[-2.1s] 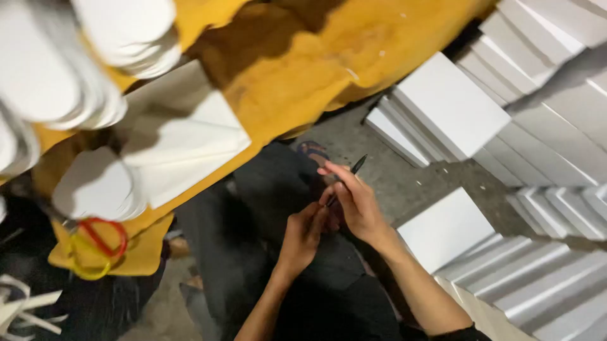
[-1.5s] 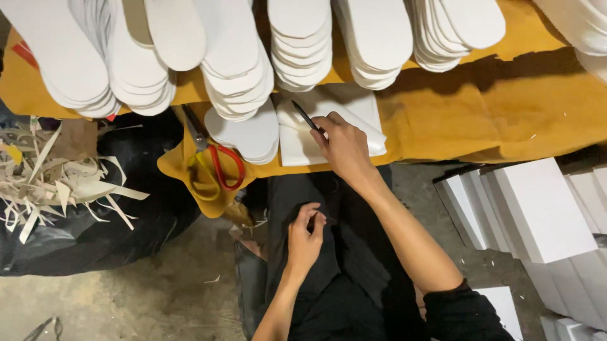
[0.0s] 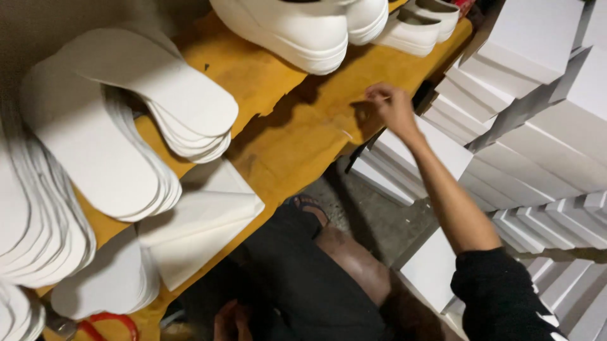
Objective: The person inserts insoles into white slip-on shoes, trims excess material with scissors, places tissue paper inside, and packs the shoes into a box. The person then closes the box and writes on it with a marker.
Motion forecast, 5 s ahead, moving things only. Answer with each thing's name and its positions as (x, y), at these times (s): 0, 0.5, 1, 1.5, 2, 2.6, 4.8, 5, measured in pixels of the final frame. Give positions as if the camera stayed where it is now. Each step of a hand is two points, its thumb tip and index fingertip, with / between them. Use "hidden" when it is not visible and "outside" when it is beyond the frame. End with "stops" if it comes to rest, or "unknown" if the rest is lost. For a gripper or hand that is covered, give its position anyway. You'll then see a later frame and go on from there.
white slip-on shoe: (406, 35) (406, 35) (385, 67) (280, 142) (276, 157) (274, 304) (205, 231) (205, 231)
white slip-on shoe: (436, 16) (436, 16) (405, 34) (306, 117) (291, 161) stops
right hand: (376, 97)/(366, 95) (439, 13)/(445, 11) (415, 38)/(423, 50) (314, 135)/(319, 131) (295, 178)/(303, 174) (336, 259)/(334, 265) (249, 194)/(243, 191) (210, 129)/(225, 113)

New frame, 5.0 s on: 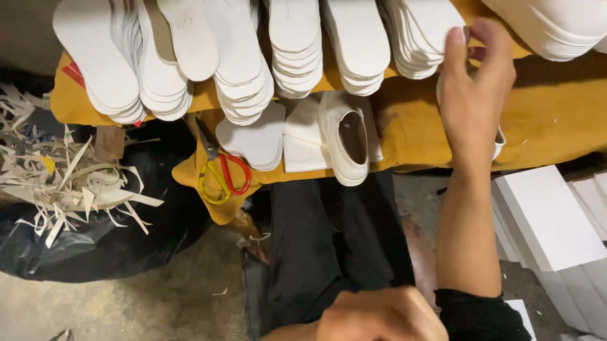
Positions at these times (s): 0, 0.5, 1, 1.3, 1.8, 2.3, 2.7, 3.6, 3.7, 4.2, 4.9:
white slip-on shoe: (344, 138) (344, 138) (344, 138) (344, 138) (347, 145) (350, 177) (337, 201) (336, 212) (333, 210) (335, 206) (340, 210)
white and tan insole: (436, 17) (473, 112) (357, 172) (398, 199) (409, 224) (392, 247) (365, 237) (370, 245) (367, 243) (368, 234) (351, 231)
left hand: outside/(468, 328) (365, 209)/(369, 197) (352, 185)/(355, 169) (365, 206)/(355, 181) (342, 165)/(360, 163) (350, 232)/(352, 211) (316, 232)/(345, 204) (309, 227)/(343, 213) (309, 226)/(338, 209) (309, 223)/(338, 207) (314, 211)/(346, 209)
right hand: (440, 47)/(452, 44) (493, 127)/(503, 123) (386, 241)/(394, 216) (387, 216)/(407, 184) (404, 215)/(413, 206) (376, 224)/(389, 203) (368, 269)/(367, 235) (363, 267)/(368, 247) (366, 268)/(370, 251) (363, 244)/(363, 228) (357, 266)/(349, 246)

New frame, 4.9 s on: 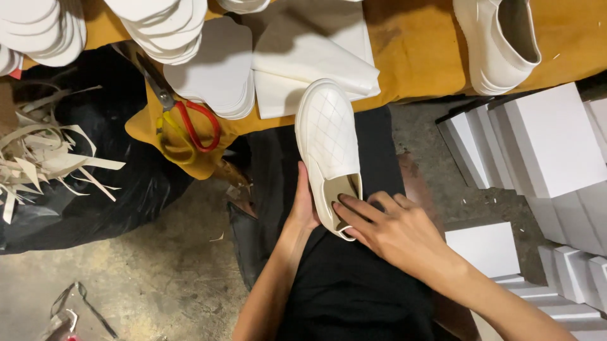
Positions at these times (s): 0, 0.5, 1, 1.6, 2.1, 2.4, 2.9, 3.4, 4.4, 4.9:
white slip-on shoe: (329, 159) (334, 157) (327, 157) (327, 159) (320, 157) (306, 173) (307, 173) (328, 158) (353, 203) (363, 209)
white and tan insole: (341, 191) (341, 191) (337, 196) (339, 203) (339, 210) (339, 225) (340, 228) (345, 207) (358, 223) (361, 227)
left hand: (299, 163)/(337, 156) (304, 164)/(338, 160) (300, 163)/(331, 158) (295, 169)/(323, 158) (290, 180)/(315, 162) (285, 183)/(310, 163) (290, 186)/(313, 165) (300, 168)/(313, 162) (330, 184)/(330, 181) (334, 186)/(328, 182)
right hand: (349, 229)/(339, 208) (354, 230)/(334, 201) (344, 226)/(340, 226) (343, 227)/(335, 222) (370, 248)/(348, 216) (361, 258)/(351, 214) (358, 249)/(343, 234) (355, 235)/(353, 238) (356, 260)/(368, 258) (360, 263)/(368, 258)

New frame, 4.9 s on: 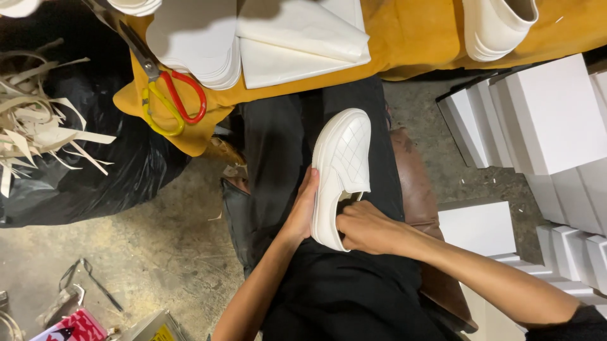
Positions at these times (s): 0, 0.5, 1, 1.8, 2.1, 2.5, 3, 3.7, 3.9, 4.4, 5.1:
white slip-on shoe: (341, 178) (328, 180) (327, 172) (357, 195) (343, 204) (347, 222) stops
white and tan insole: (347, 202) (345, 207) (340, 199) (352, 210) (351, 261) (323, 224) (168, 200) (226, 202) (266, 160) (274, 150) (283, 151)
scissors with red and yellow handles: (158, 79) (158, 79) (158, 79) (158, 79) (158, 79) (158, 79) (148, 76) (324, 125) (381, 156) (350, 174) (348, 176)
left hand: (317, 159)/(315, 157) (300, 167)/(304, 168) (298, 170)/(317, 169) (299, 184)/(304, 162) (336, 179)/(358, 187) (207, 204)/(285, 155) (150, 188)/(174, 175) (216, 174)/(226, 153) (268, 147)/(273, 150) (278, 138)/(280, 144) (287, 136)/(295, 144)
right hand: (345, 237)/(353, 232) (374, 224)/(369, 231) (344, 244)/(346, 228) (367, 235)/(385, 241) (390, 301)/(357, 302) (365, 168)/(376, 168) (160, 115)/(160, 79) (320, 166)/(300, 118) (363, 185)/(360, 150) (336, 221)/(343, 151) (326, 214)/(343, 159)

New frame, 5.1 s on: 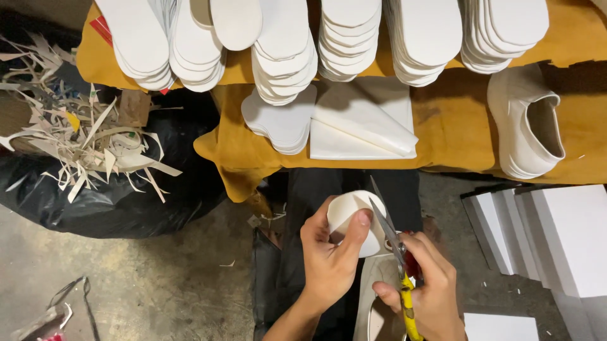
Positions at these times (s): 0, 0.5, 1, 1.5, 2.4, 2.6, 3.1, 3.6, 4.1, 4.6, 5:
white and tan insole: (356, 224) (363, 226) (370, 230) (374, 237) (361, 235) (357, 231) (317, 262) (321, 244) (314, 240) (308, 244) (309, 223)
scissors with red and yellow handles: (399, 256) (405, 260) (409, 261) (415, 263) (419, 266) (420, 264) (420, 262) (406, 265) (408, 268) stops
left hand: (364, 213)/(365, 220) (373, 217)/(373, 220) (381, 220)/(379, 228) (388, 227)/(383, 238) (381, 235)/(372, 237) (373, 234)/(355, 237) (282, 249)/(308, 262) (370, 228)/(387, 252) (370, 230)/(378, 254) (380, 232)/(381, 253) (368, 232)/(365, 221)
right hand: (376, 286)/(393, 239) (378, 289)/(400, 241) (385, 289)/(400, 242) (388, 294)/(407, 247) (395, 297)/(411, 251) (398, 294)/(412, 251) (396, 283)/(411, 245) (383, 295)/(396, 248) (389, 298)/(398, 253) (398, 303)/(401, 251) (393, 300)/(407, 255)

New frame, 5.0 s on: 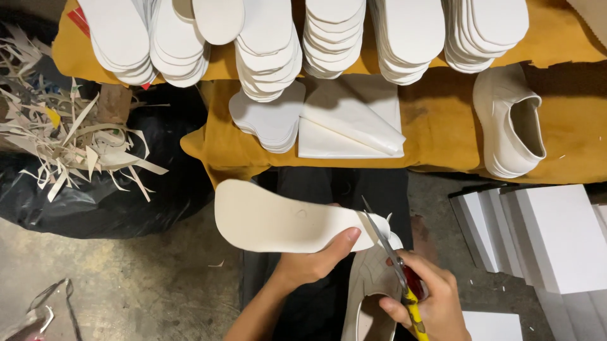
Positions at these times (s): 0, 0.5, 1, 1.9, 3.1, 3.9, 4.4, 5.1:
white slip-on shoe: (371, 296) (371, 296) (371, 296) (371, 296) (371, 296) (366, 226) (372, 236) (369, 236)
white and tan insole: (296, 223) (296, 208) (296, 202) (175, 293) (418, 181) (417, 303) (392, 280) (383, 281)
scissors with red and yellow handles: (398, 267) (402, 270) (401, 270) (241, 163) (239, 144) stops
left hand: (355, 232)/(352, 221) (357, 240)/(347, 245) (357, 233)/(342, 256) (220, 240)/(221, 220) (357, 252)/(356, 232) (354, 240)/(333, 214) (356, 248)/(336, 222) (356, 253)/(339, 225)
right hand: (380, 299)/(394, 255) (379, 303)/(394, 255) (384, 299)/(399, 261) (255, 168)/(239, 145) (406, 196)/(412, 183) outside/(427, 307) (396, 310)/(391, 293) (387, 293)/(386, 287)

